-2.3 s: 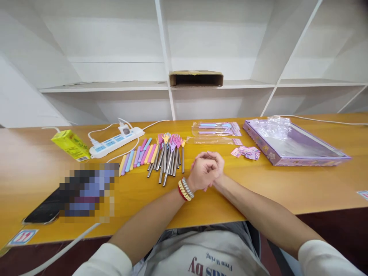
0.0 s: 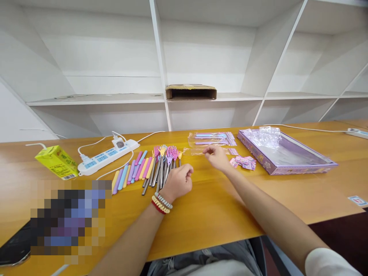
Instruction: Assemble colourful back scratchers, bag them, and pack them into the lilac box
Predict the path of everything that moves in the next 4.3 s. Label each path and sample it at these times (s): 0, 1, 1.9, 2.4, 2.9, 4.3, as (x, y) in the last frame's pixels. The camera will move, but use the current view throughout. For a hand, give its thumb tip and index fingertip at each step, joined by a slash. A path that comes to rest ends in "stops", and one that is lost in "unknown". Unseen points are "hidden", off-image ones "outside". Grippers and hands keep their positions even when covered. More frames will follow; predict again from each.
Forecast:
clear plastic bag: (208, 152) (210, 153) (185, 208) (183, 210) (183, 206) (186, 164)
pink and lilac label card: (233, 152) (228, 129) (200, 171) (201, 172) (236, 144) hidden
left hand: (186, 176)/(191, 174) (174, 157)/(176, 159) (203, 176)/(203, 179) (203, 176)/(203, 178) (199, 172)/(199, 169) (173, 153)/(172, 155)
right hand: (207, 155)/(203, 154) (221, 147)/(217, 149) (204, 167)/(199, 164) (205, 168)/(203, 167) (241, 146)/(240, 146) (200, 187)/(196, 159)

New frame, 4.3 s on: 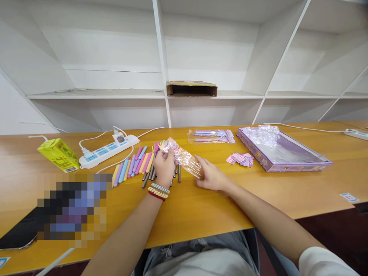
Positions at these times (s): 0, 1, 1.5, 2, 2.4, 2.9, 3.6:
clear plastic bag with label: (211, 140) (211, 140) (209, 140) (212, 152) (207, 157) (207, 155) (220, 145)
purple telescopic back scratcher: (210, 140) (210, 140) (207, 140) (208, 153) (204, 158) (200, 159) (186, 143)
left hand: (173, 148)/(171, 151) (201, 179)/(202, 175) (199, 178)/(200, 175) (195, 168)/(195, 164) (196, 170)/(193, 169) (191, 166)/(189, 165) (169, 150)/(169, 148)
right hand: (198, 182)/(195, 155) (257, 140)/(263, 140) (214, 146)/(208, 141) (214, 153)/(207, 153) (211, 159)/(202, 157) (205, 162)/(199, 156) (212, 151)/(214, 141)

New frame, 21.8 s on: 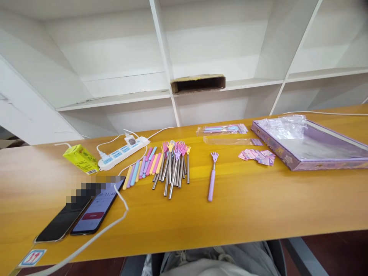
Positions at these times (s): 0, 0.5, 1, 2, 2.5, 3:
purple telescopic back scratcher: (213, 176) (213, 176) (213, 176) (215, 152) (229, 140) (231, 138)

